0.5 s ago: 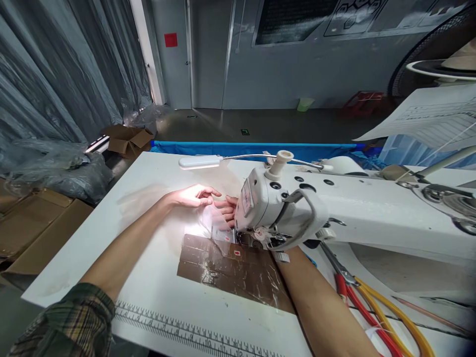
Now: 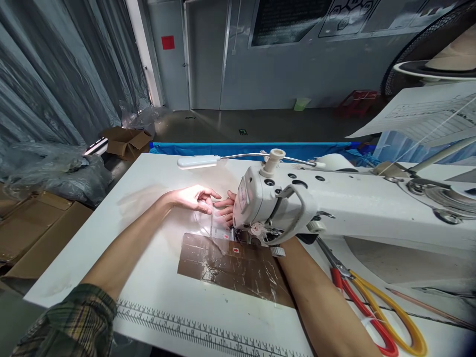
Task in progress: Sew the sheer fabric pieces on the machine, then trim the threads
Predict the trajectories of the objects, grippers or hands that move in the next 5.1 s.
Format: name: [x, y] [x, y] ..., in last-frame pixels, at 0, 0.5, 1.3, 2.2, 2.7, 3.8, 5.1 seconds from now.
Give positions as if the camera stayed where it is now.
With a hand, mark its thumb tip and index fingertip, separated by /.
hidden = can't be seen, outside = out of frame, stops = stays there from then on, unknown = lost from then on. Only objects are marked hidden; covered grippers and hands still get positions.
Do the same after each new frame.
blue thread snips: hidden hidden [273, 273] [222, 236] [221, 235] [296, 255] [290, 251]
sheer pink fabric piece: [213, 211] [220, 210] [213, 238] [206, 236] [206, 236] [219, 182] hidden
left hand: [213, 218]/[222, 201] [214, 218]/[219, 202] [218, 240]/[222, 224] [217, 240]/[222, 219] [219, 242]/[222, 218] [225, 178]/[226, 175] [227, 307]/[240, 284]

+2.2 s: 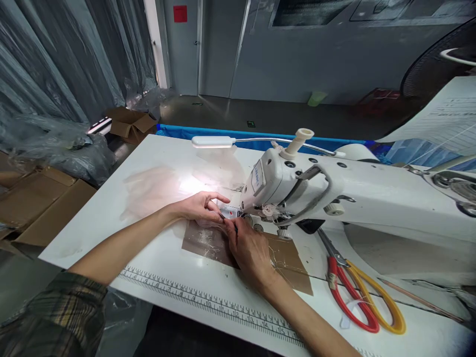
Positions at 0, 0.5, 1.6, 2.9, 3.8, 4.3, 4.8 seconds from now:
blue thread snips: [227, 219] [226, 218] [297, 242] [293, 237] [305, 245] stops
sheer pink fabric piece: [212, 217] [212, 218] [228, 168] hidden hidden hidden hidden
sheer pink fabric piece: hidden hidden hidden [228, 268] [220, 266] [230, 247] [226, 237]
left hand: [224, 222]/[228, 203] [226, 223]/[228, 203] [235, 164]/[235, 162] [231, 279]/[244, 261] [221, 228]/[206, 241] [226, 248]/[234, 250] [228, 232]/[229, 220]
right hand: [226, 219]/[230, 228] [229, 219]/[228, 230] [288, 237]/[287, 231] [285, 250]/[275, 239] [246, 250]/[238, 249] [247, 233]/[246, 241] [247, 236]/[246, 236]

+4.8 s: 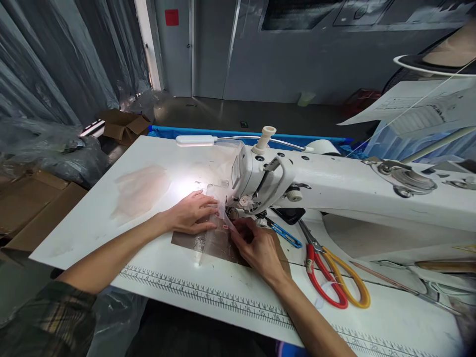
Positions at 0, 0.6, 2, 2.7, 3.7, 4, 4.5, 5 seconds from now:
sheer pink fabric piece: [213, 230] [214, 237] [221, 240] stops
left hand: [215, 225]/[217, 214] [216, 232]/[216, 232] [217, 237]/[220, 239] [217, 239]/[215, 241] [218, 245]/[219, 240] [215, 223]/[218, 221] [218, 227]/[224, 220] [220, 231]/[225, 219]
right hand: [232, 228]/[232, 228] [241, 227]/[233, 225] [236, 232]/[221, 222] [236, 233]/[223, 223] [235, 241]/[221, 235] stops

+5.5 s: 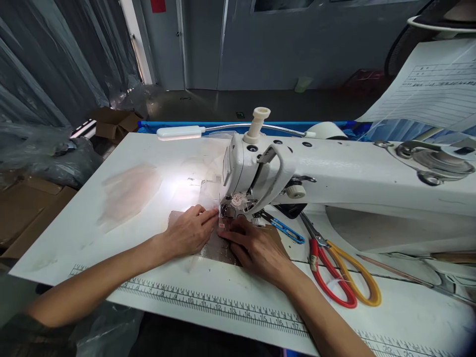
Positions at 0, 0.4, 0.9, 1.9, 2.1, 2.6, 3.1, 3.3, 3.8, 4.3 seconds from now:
right hand: [233, 240]/[218, 234] [233, 239]/[218, 233] [233, 238]/[218, 228] [233, 238]/[218, 230] [231, 238]/[219, 230] [230, 238]/[218, 230] [231, 239]/[218, 230] [231, 238]/[218, 230] [231, 239]/[219, 231] [231, 236]/[218, 223]

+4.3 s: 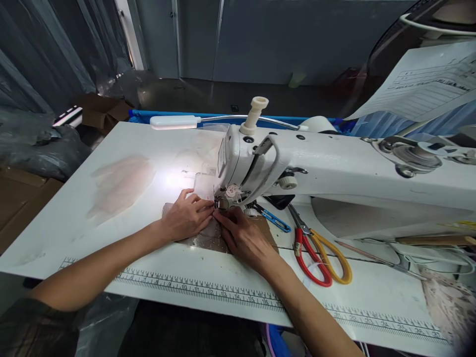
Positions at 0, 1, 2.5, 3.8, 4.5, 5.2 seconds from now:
sheer pink fabric piece: [208, 229] [213, 223] [213, 224] [208, 205] [205, 191] [204, 185]
left hand: [211, 215]/[213, 211] [207, 222]/[210, 223] [207, 234]/[206, 228] [209, 226]/[210, 212] [211, 225]/[210, 205] [210, 222]/[213, 199]
right hand: [224, 226]/[212, 214] [237, 211]/[229, 212] [227, 224]/[214, 215] [223, 220]/[216, 210] [236, 204]/[231, 214] [241, 206]/[243, 208]

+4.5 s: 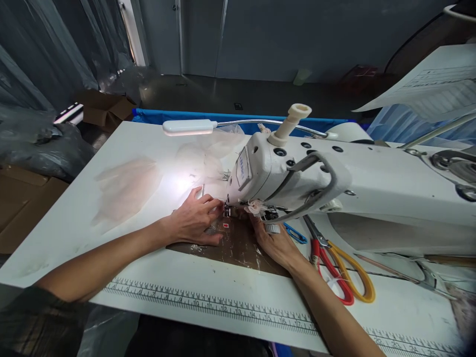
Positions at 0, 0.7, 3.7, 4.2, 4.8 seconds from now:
sheer pink fabric piece: hidden hidden [208, 274] [192, 260] [218, 246]
left hand: [223, 236]/[221, 213] [222, 233]/[224, 207] [213, 248]/[214, 246] [174, 217]/[175, 211] [212, 249]/[224, 232]
right hand: [250, 215]/[244, 224] [255, 216]/[256, 217] unknown

